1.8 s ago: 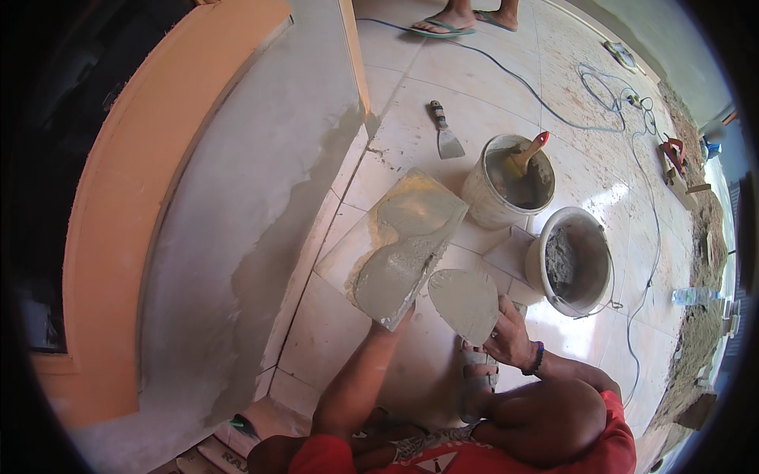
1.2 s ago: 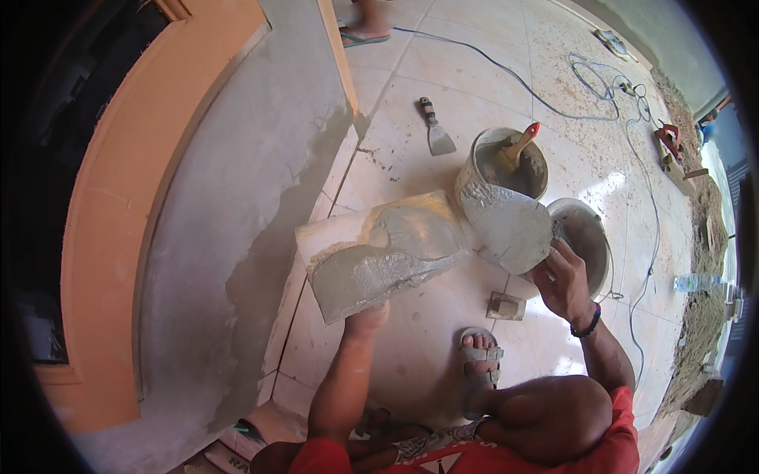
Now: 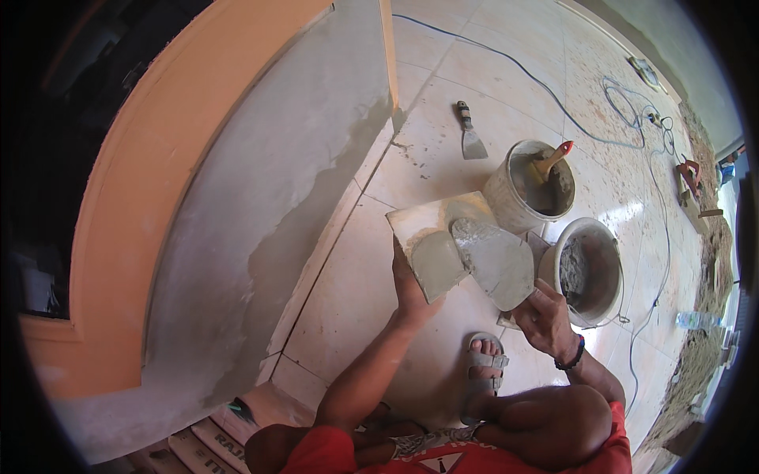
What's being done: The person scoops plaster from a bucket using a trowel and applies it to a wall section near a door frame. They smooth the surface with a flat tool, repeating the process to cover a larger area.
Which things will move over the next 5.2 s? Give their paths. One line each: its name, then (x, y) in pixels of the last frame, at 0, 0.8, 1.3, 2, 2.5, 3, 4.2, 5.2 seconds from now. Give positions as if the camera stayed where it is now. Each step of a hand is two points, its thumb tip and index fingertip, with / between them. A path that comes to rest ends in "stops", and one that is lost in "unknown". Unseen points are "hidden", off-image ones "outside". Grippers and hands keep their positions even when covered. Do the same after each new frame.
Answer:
rectangular plastering float: (436, 241) (455, 232) (452, 242) (410, 224) (417, 233) (434, 245) (485, 332) (423, 228)
round-tipped mason's trowel: (499, 267) (489, 271) (550, 249) (452, 281) (541, 272) (521, 281) (502, 284) (455, 290)
left hand: (449, 260)/(433, 236) (465, 261)/(456, 240) (455, 257)/(440, 238) (446, 245)/(408, 222) (414, 249)/(407, 232) (442, 269)/(432, 245) (469, 318)/(477, 275) (447, 259)/(423, 234)
right hand: (519, 313)/(515, 295) (506, 318)/(502, 303) (539, 311)/(536, 292) (495, 346)/(483, 308) (554, 326)/(550, 311) (548, 317)/(527, 321) (552, 292)/(539, 284) (496, 336)/(494, 317)

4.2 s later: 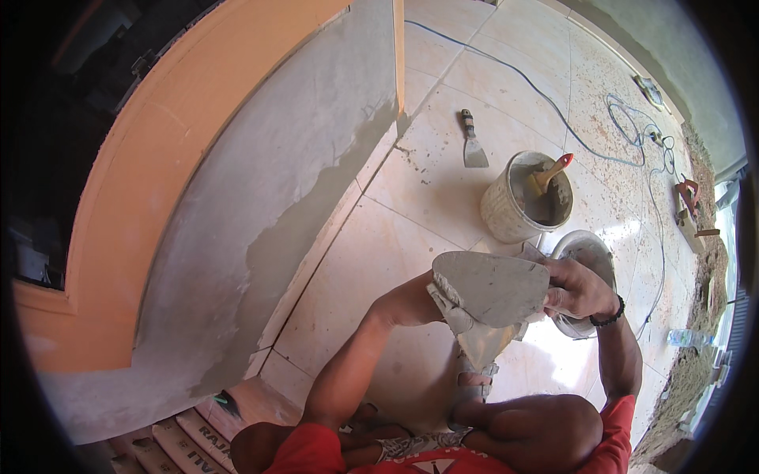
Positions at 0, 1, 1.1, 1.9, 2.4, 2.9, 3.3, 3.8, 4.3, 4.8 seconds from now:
rectangular plastering float: (477, 335) (421, 230) (411, 227) (432, 258) (434, 265) (437, 269) (445, 273) (462, 277) (477, 250) (469, 220)
round-tipped mason's trowel: (496, 288) (449, 292) (449, 312) (593, 301) (584, 293) (570, 280) (566, 280) (561, 284) (583, 273) (502, 273)
left hand: (461, 320)/(472, 279) (442, 262)/(420, 235) (423, 255)/(405, 232) (423, 275)/(417, 236) (425, 277)/(424, 243) (428, 282)/(425, 246) (433, 287)/(431, 251) (449, 291)/(450, 256) (471, 271)/(458, 238) (483, 259)/(456, 226)
right hand: (545, 298)/(532, 290) (487, 341)/(486, 320) (493, 349)/(493, 329) (627, 321)/(630, 315) (605, 317)/(605, 321) (591, 301)/(590, 304) (586, 300)/(585, 303) (581, 304)/(580, 308) (596, 327)/(592, 319) (496, 324)/(506, 299)

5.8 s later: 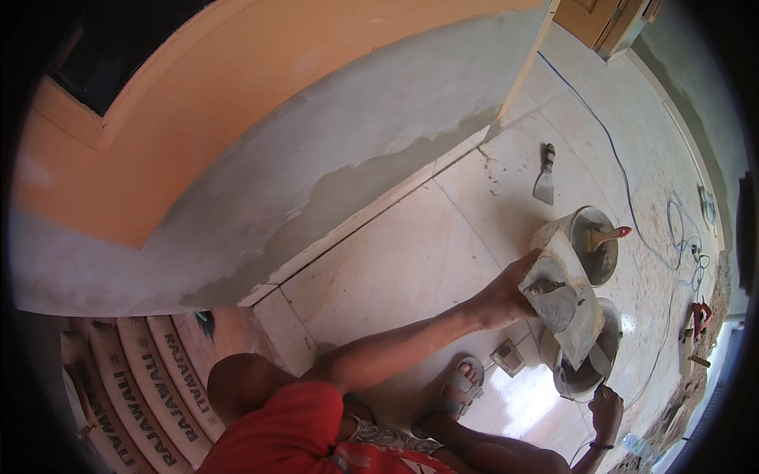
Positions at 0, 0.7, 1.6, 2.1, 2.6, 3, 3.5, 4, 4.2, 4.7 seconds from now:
rectangular plastering float: (563, 296) (541, 330) (532, 304) (473, 284) (397, 296) (364, 283) (374, 288) (412, 253) (436, 231) (454, 214)
round-tipped mason's trowel: (599, 365) (582, 361) stops
left hand: (557, 318)/(563, 249) (533, 336)/(548, 302) (514, 327)/(525, 301) (367, 379)/(380, 340) (232, 380)/(229, 349) (328, 379)/(332, 364) (347, 389)/(353, 375) (347, 372)/(349, 365) (344, 369)/(346, 364) (339, 368)/(339, 368)
right hand: (592, 403)/(598, 396) (560, 346)/(553, 333) (524, 302)/(504, 291) (477, 273)/(456, 266) (406, 284)/(385, 280) (385, 282)/(367, 273) (386, 287)/(371, 276) (425, 256)/(413, 241) (449, 234)/(438, 219) (466, 218)/(456, 205)

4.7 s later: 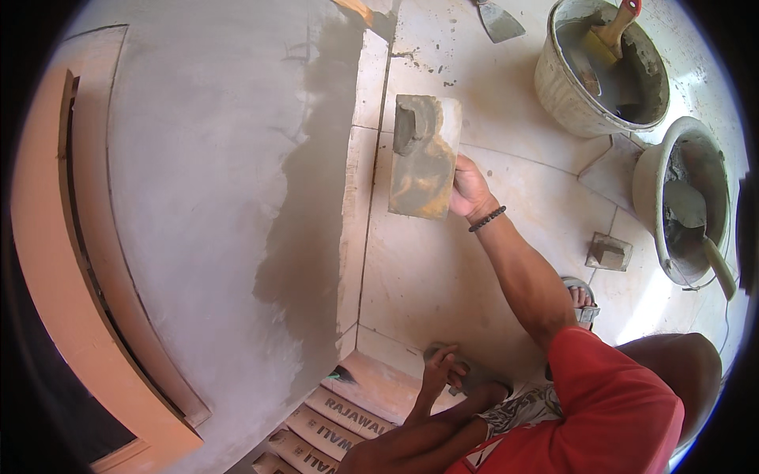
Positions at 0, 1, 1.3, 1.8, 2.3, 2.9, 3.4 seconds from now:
rectangular plastering float: (425, 156) (394, 71) (389, 64) (370, 52) (393, 63) (350, 53) (403, 67)
right hand: (440, 149)/(419, 143) (407, 63)/(392, 57) (400, 54)/(386, 51) (370, 43)/(375, 39) (409, 51)/(397, 45) (347, 47)/(348, 31) (414, 57)/(402, 51)

